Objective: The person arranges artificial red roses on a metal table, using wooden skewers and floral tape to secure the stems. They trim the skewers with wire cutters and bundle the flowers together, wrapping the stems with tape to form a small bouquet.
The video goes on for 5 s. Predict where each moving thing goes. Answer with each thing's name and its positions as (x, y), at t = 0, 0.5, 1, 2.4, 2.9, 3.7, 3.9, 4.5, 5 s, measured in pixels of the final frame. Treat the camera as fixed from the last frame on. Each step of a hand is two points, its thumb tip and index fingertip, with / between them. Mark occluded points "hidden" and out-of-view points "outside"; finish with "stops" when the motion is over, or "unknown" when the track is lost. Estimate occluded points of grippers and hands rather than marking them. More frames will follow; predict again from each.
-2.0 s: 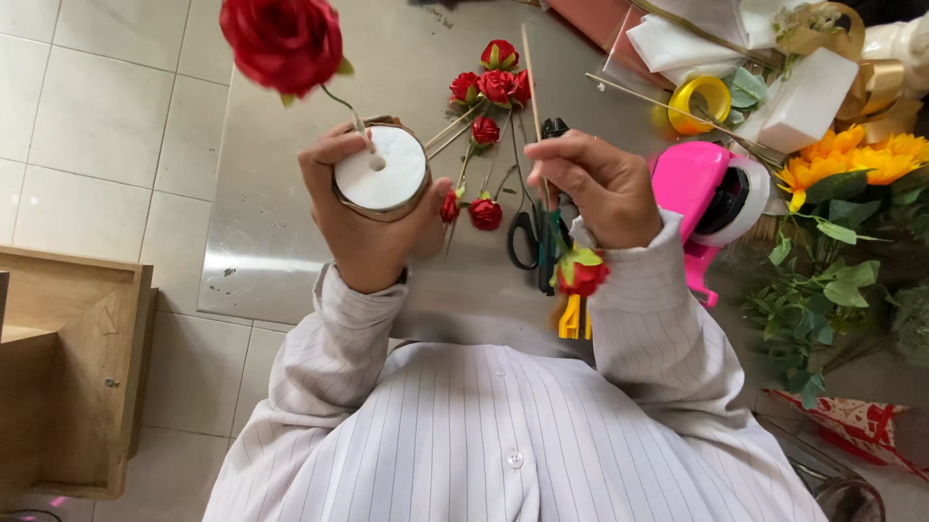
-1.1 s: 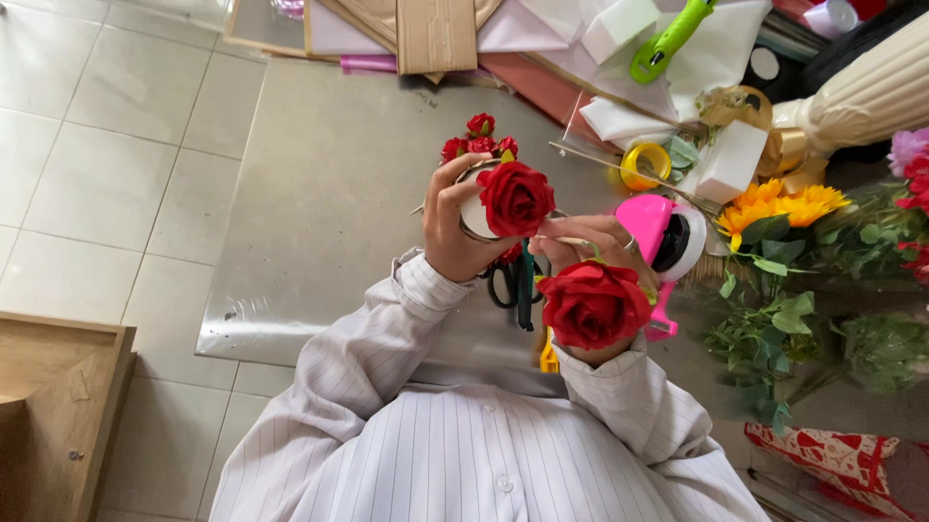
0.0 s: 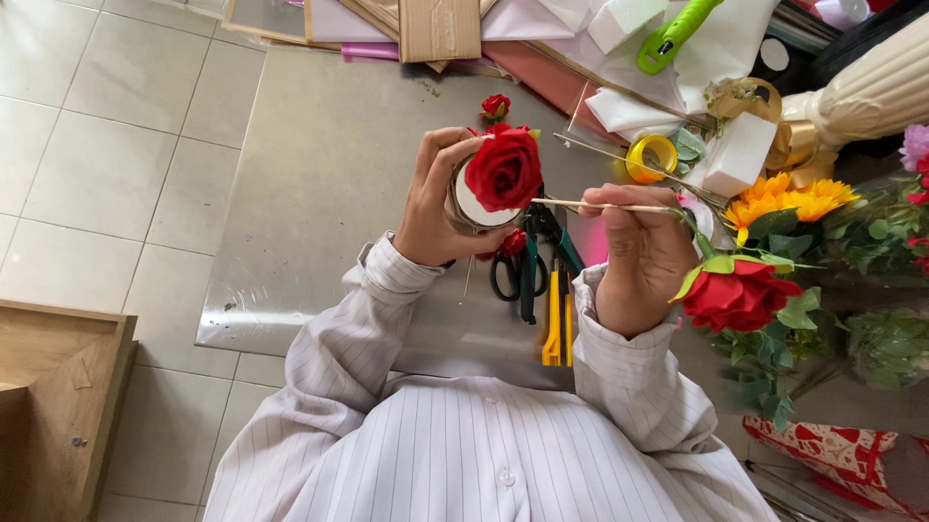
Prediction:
small round vase with white foam insert: (479, 199) (493, 176) (501, 177) (522, 217) (519, 222) (492, 192) (486, 185) (490, 190) (498, 200)
red rose on a skewer: (504, 170) (543, 151) (554, 141) (606, 128) (597, 205) (569, 93) (542, 72) (553, 80) (568, 90)
red rose on a skewer: (736, 294) (654, 292) (679, 266) (668, 162) (698, 289) (676, 211) (651, 142) (779, 222) (694, 239)
left hand: (522, 223)/(485, 141) (544, 195)/(471, 142) (545, 195)/(490, 136) (558, 230)/(527, 169) (555, 242)/(530, 184) (536, 204)/(498, 147) (530, 216)/(485, 153) (492, 167)/(495, 149) (503, 179)/(506, 162)
right hand: (614, 216)/(603, 193) (571, 211)/(566, 191) (579, 201)/(577, 184) (532, 194)/(544, 188) (556, 222)/(572, 186) (617, 232)/(626, 195) (636, 228)/(623, 207) (582, 199)/(595, 206) (553, 190)/(564, 174)

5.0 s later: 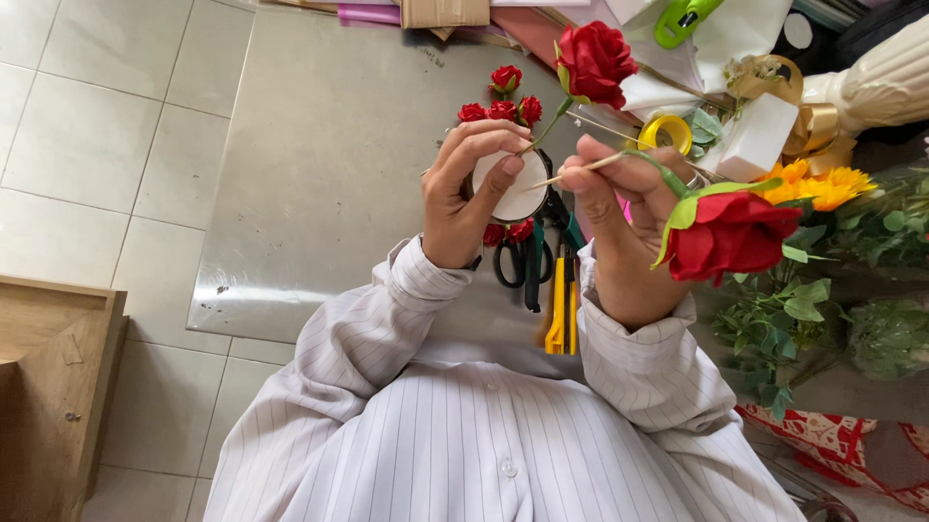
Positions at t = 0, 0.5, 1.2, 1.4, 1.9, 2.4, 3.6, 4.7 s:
small round vase with white foam insert: (511, 184) (517, 194) (516, 205) (519, 208) (507, 185) (502, 187) (505, 211) (503, 221)
red rose on a skewer: (595, 64) (605, 81) (594, 89) (597, 94) (555, 55) (573, 69) (604, 122) (541, 157)
red rose on a skewer: (729, 235) (696, 193) (666, 235) (658, 244) (576, 220) (571, 197) (531, 218) (574, 243)
left hand: (517, 162)/(521, 142) (535, 172)/(531, 158) (534, 181)/(530, 171) (536, 184)/(531, 176) (499, 174)/(517, 147) (545, 214)/(520, 146) (558, 237)/(528, 180) (549, 240)/(527, 195)
right hand: (574, 176)/(587, 158) (574, 172)/(581, 172) (564, 193)/(552, 200) (556, 195)/(557, 199) (509, 191)/(541, 180) (540, 188)/(546, 167) (547, 223)/(560, 195) (533, 257)/(566, 249)

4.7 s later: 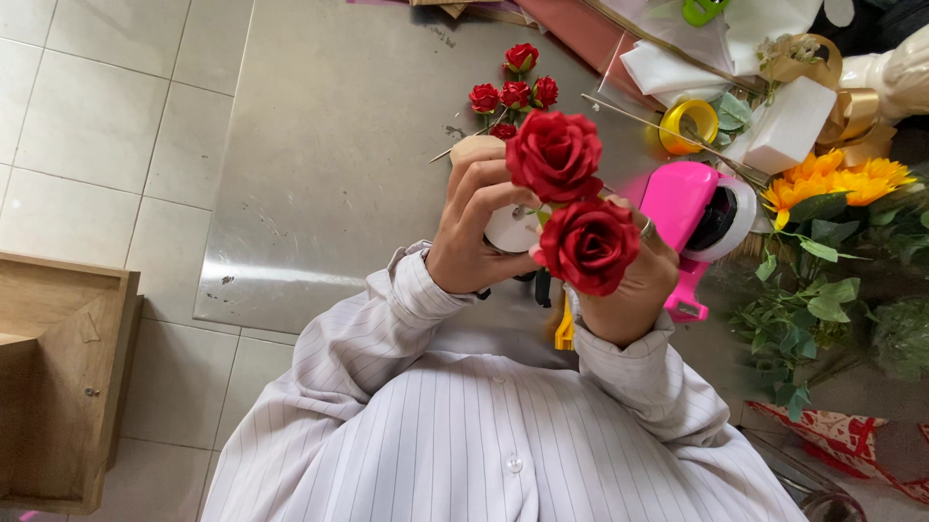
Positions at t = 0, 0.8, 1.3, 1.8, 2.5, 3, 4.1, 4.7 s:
small round vase with white foam insert: (512, 223) (514, 212) (524, 218) (528, 255) (520, 229) (525, 214) (504, 251) (536, 225)
red rose on a skewer: (555, 155) (585, 159) (605, 139) (648, 219) (680, 145) (672, 270) (554, 340) (629, 258)
red rose on a skewer: (588, 245) (571, 231) (577, 257) (585, 284) (602, 176) (614, 215) (557, 248) (553, 257)
left hand: (561, 244)/(538, 196) (566, 235)/(539, 181) (574, 255)/(561, 195) (576, 296)/(568, 251) (537, 280)/(491, 169) (522, 214)/(548, 195) (534, 255)/(540, 240) (556, 259)/(541, 244)
right hand: (543, 259)/(578, 251) (510, 225)/(562, 213) (531, 266)/(551, 245) (580, 225)/(620, 203) (547, 206)/(556, 195) (552, 216)/(566, 192) (559, 300)/(577, 260) (556, 267)/(574, 242)

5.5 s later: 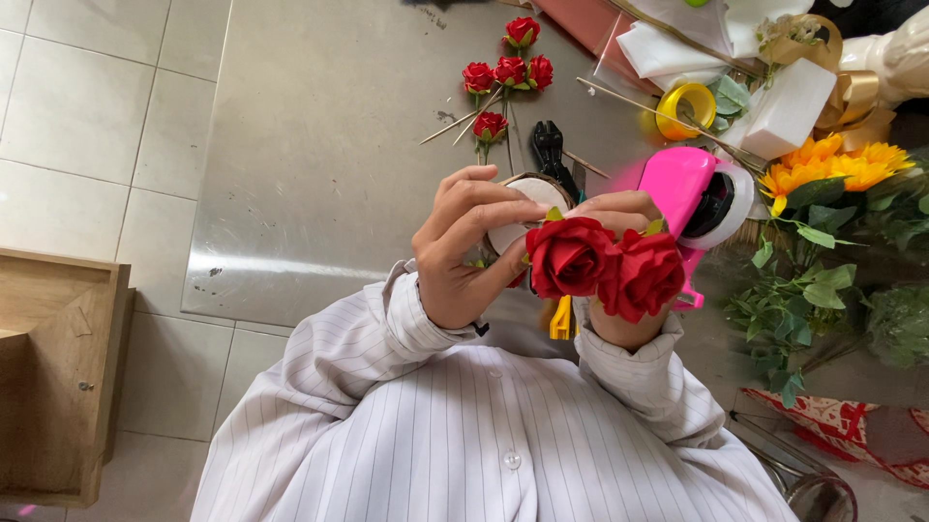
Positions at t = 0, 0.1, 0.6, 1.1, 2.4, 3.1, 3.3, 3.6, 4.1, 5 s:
small round vase with white foam insert: (525, 215) (526, 213) (523, 242) (521, 250) (477, 241) (432, 200) (444, 215) stops
red rose on a skewer: (642, 274) (649, 271) (641, 216) (622, 179) (560, 151) (288, 93) (308, 104) (301, 107) (323, 111) (369, 137)
red rose on a skewer: (570, 257) (578, 259) (566, 209) (559, 223) (528, 230) (374, 93) (396, 107) (384, 111) (412, 120) (461, 154)
red rose on a skewer: (518, 277) (518, 277) (518, 277) (518, 277) (518, 277) (518, 277) (518, 277) (506, 279) (500, 279) (459, 253)
left hand: (542, 238)/(541, 212) (544, 237)/(542, 211) (552, 243)/(535, 242) (547, 233)/(550, 200) (503, 226)/(508, 194) (416, 160)/(408, 141) (428, 175)/(422, 165) (426, 171)/(433, 158) (446, 176)/(436, 163) (438, 174)/(416, 137)
right hand: (564, 241)/(592, 212) (562, 242)/(592, 213) (571, 255)/(608, 210) (566, 215)/(584, 180) (591, 186)/(599, 160) (504, 191)/(490, 203) (488, 186)/(495, 201) (489, 190)/(503, 200) (485, 200)/(498, 203) (539, 199)/(523, 201)

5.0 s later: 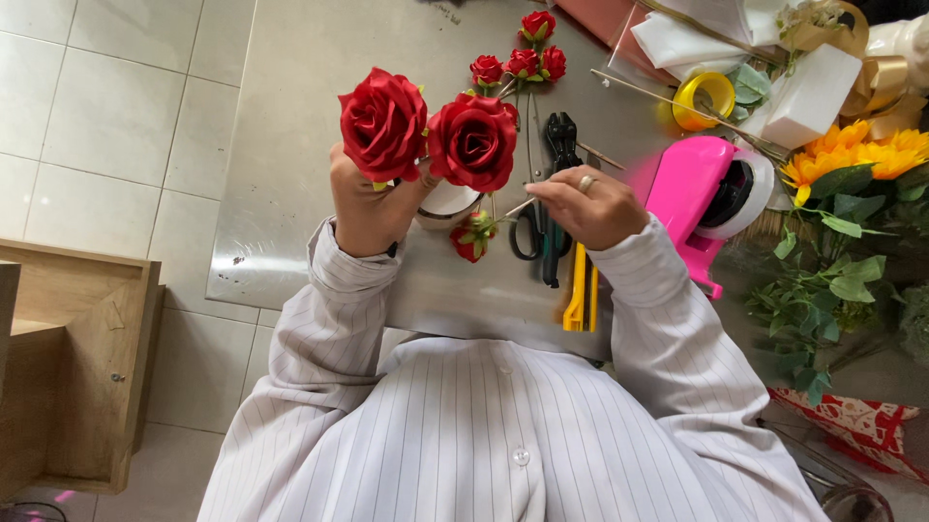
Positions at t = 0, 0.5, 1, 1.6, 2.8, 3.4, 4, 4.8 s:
red rose on a skewer: (383, 126) (393, 129) (401, 142) (338, 137) (265, 144) (323, 147) (367, 181) (364, 177)
red rose on a skewer: (472, 142) (478, 145) (481, 158) (422, 156) (350, 146) (413, 160) (452, 164) (448, 161)
red rose on a skewer: (470, 239) outside (578, 160) (609, 89) stops
red rose on a skewer: (503, 123) (503, 123) (503, 123) (503, 123) hidden (493, 38) (771, 45) (625, 139)
left hand: (450, 162)/(428, 126) (458, 163)/(441, 145) (461, 173)/(448, 144) (431, 176)/(379, 119) (399, 194)/(384, 174) (423, 204)/(412, 187) (442, 203)/(416, 179) (453, 198)/(426, 197)
right hand: (550, 190)/(534, 191) (609, 175)/(616, 159) (547, 171)/(562, 156) (580, 147)/(601, 131) (469, 100)/(511, 99) (527, 131)/(529, 117) (537, 178)/(538, 158) (503, 182)/(534, 150)

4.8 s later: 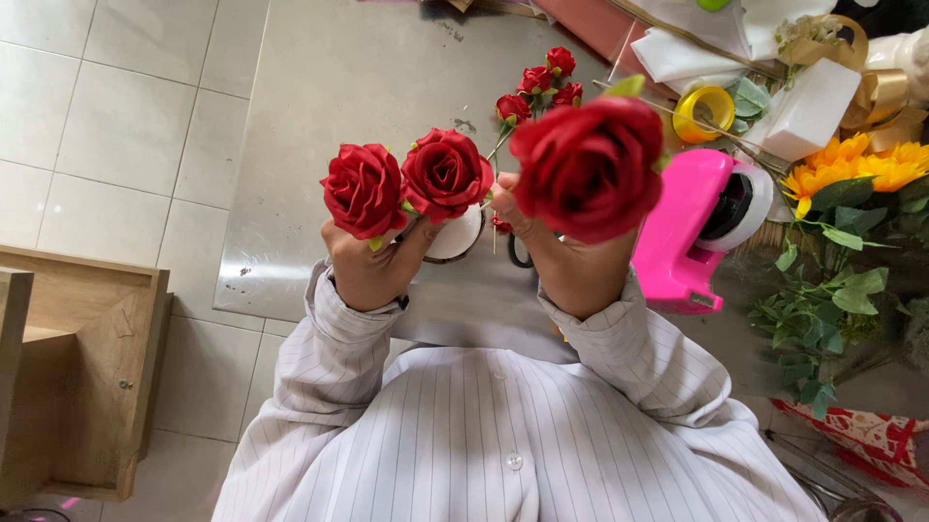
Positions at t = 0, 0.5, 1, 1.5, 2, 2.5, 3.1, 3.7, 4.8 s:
small round vase with white foam insert: (451, 232) (451, 232) (451, 232) (451, 232) (451, 232) hidden hidden hidden (487, 278)
red rose on a skewer: (364, 190) (353, 213) (358, 208) (365, 229) (351, 243) (380, 252) (387, 274) (352, 242) (411, 207)
red rose on a skewer: (446, 174) (429, 197) (436, 196) (448, 217) (427, 239) (462, 244) (464, 256) (429, 234) (468, 248)
red rose on a skewer: (588, 167) (524, 154) hidden (488, 183) (415, 171) (461, 177) (474, 183) (457, 201) (551, 309)
left hand: (451, 209)/(424, 209) (434, 220)/(402, 199) (438, 221)/(416, 206) (432, 231)/(411, 203) (424, 262)/(428, 207) (395, 262)/(472, 211) (453, 260)/(464, 226) (488, 256)/(460, 173) (518, 306)/(529, 208)
right hand: (498, 194)/(529, 163) (478, 210)/(507, 185) (526, 199)/(551, 170) (622, 183)/(564, 182) (477, 235)/(494, 206) (509, 247)/(525, 210) (503, 249)/(522, 215) (486, 238)/(505, 209) (565, 310)/(544, 291)

